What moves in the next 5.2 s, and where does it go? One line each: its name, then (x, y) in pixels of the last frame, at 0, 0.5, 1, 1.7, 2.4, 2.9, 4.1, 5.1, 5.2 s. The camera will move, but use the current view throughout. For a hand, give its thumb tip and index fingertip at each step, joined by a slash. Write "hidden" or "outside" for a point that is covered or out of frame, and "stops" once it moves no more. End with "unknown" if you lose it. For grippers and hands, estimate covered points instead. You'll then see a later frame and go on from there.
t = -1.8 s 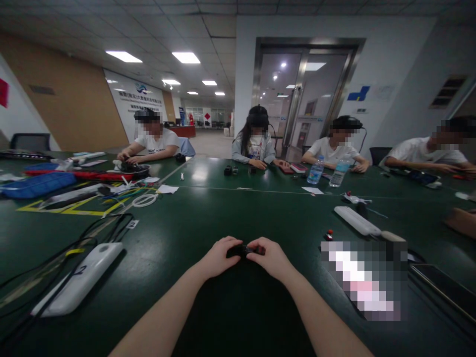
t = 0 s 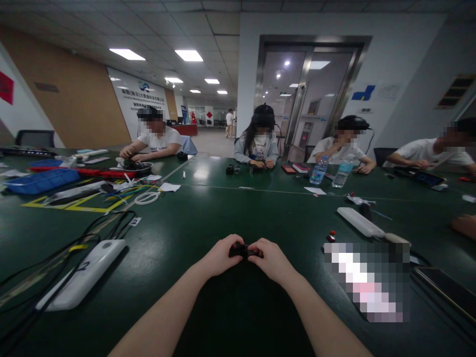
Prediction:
small black device: (240, 251) (240, 251) (240, 251) (239, 251) (240, 252) (239, 243) (163, 224) stops
left hand: (241, 259)/(244, 247) (241, 259)/(244, 248) (241, 259)/(245, 247) (240, 258)/(244, 248) (240, 258)/(246, 251) (234, 252)/(245, 247) (161, 226)/(161, 222) (165, 226)/(155, 224) (165, 227)/(156, 224)
right hand: (250, 259)/(246, 253) (249, 260)/(245, 253) (249, 260)/(245, 254) (254, 257)/(246, 252) (253, 257)/(246, 255) (260, 246)/(256, 244) (272, 239)/(268, 237) stops

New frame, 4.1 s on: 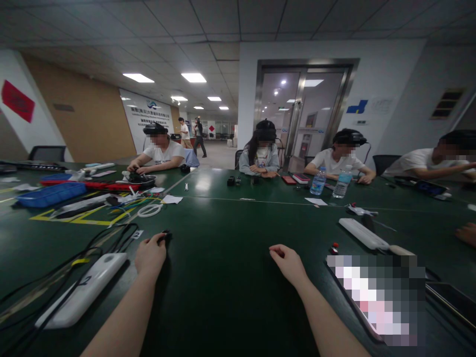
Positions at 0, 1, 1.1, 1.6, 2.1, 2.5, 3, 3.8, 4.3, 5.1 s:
small black device: (164, 237) (162, 238) (163, 239) (161, 240) (162, 239) (160, 239) (160, 239) (228, 252) (241, 262) (244, 263)
left hand: (162, 239)/(162, 235) (166, 239)/(156, 237) (166, 239)/(157, 237) (163, 241)/(154, 238) (165, 241)/(155, 239) (164, 240)/(153, 238) (163, 241)/(153, 238) (223, 256)/(224, 246) (240, 270)/(246, 254) (241, 270)/(246, 255)
right hand: (273, 252)/(269, 250) (272, 253)/(269, 251) (272, 253)/(269, 250) (272, 254)/(269, 250) (272, 253)/(269, 251) (272, 253)/(268, 250) (271, 253)/(268, 251) (269, 254)/(266, 251) (253, 271)/(250, 262) (282, 237)/(282, 237)

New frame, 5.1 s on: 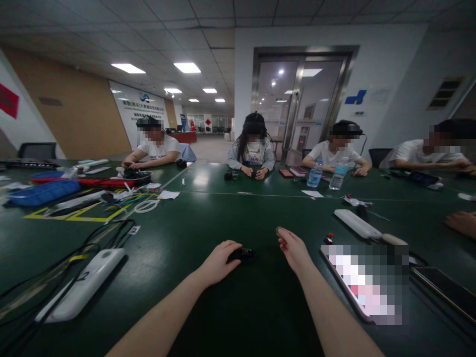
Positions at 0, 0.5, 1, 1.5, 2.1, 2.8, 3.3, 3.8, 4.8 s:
small black device: (242, 255) (241, 255) (242, 254) (242, 255) (242, 254) (238, 256) (238, 257) (239, 255) (162, 232)
left hand: (238, 262)/(243, 247) (238, 262)/(243, 247) (238, 262)/(243, 247) (238, 261)/(243, 246) (238, 262)/(244, 247) (238, 263)/(242, 253) (239, 263)/(243, 256) (238, 263)/(246, 258) (160, 234)/(160, 229)
right hand: (279, 229)/(278, 229) (278, 229)/(278, 229) (280, 229)/(281, 230) (281, 229)/(282, 230) (275, 230)/(277, 227) (249, 262)/(243, 256) (247, 264)/(242, 258) (248, 261)/(243, 258) (267, 245)/(264, 242)

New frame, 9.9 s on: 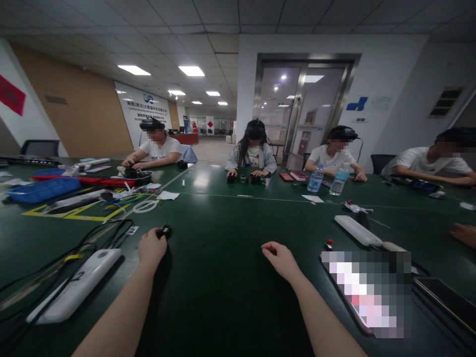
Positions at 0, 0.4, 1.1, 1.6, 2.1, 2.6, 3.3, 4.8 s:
small black device: (164, 233) (158, 234) (226, 254) (234, 262) stops
tiny memory card: hidden hidden hidden hidden hidden (255, 239) (278, 235) (279, 235)
left hand: (163, 235)/(157, 230) (161, 235)/(150, 234) (222, 258)/(225, 246) (234, 269)/(240, 255) (234, 270)/(241, 257) (233, 271)/(240, 256) (231, 271)/(234, 269) (233, 269)/(237, 253)
right hand: (264, 251)/(261, 248) (265, 252)/(261, 248) (263, 252)/(259, 249) (245, 270)/(242, 262) (247, 263)/(244, 260) (257, 245)/(256, 242) (280, 234)/(280, 235) (280, 234)/(280, 235)

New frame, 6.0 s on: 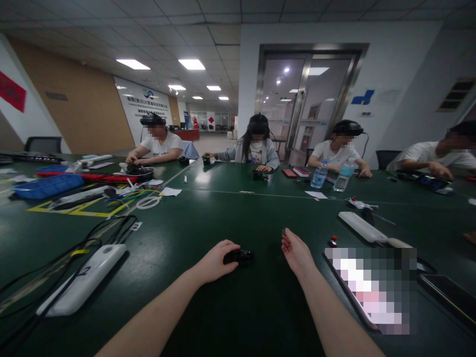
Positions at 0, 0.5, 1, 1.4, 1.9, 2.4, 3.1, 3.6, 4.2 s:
small black device: (239, 257) (238, 256) (236, 257) (236, 257) (236, 258) (241, 255) (166, 228) (160, 230) (158, 229)
tiny memory card: (283, 231) (270, 231) hidden hidden hidden hidden hidden hidden hidden
left hand: (236, 265)/(242, 249) (236, 264)/(242, 249) (236, 264)/(242, 249) (236, 264)/(243, 250) (236, 266)/(243, 253) (236, 266)/(245, 262) (168, 229)/(167, 225) (160, 230)/(158, 227) (158, 231)/(158, 229)
right hand: (286, 229)/(285, 231) (270, 235)/(271, 230) (247, 263)/(243, 256) (245, 264)/(241, 257) (245, 266)/(241, 259) (249, 261)/(246, 252) (270, 242)/(267, 239) stops

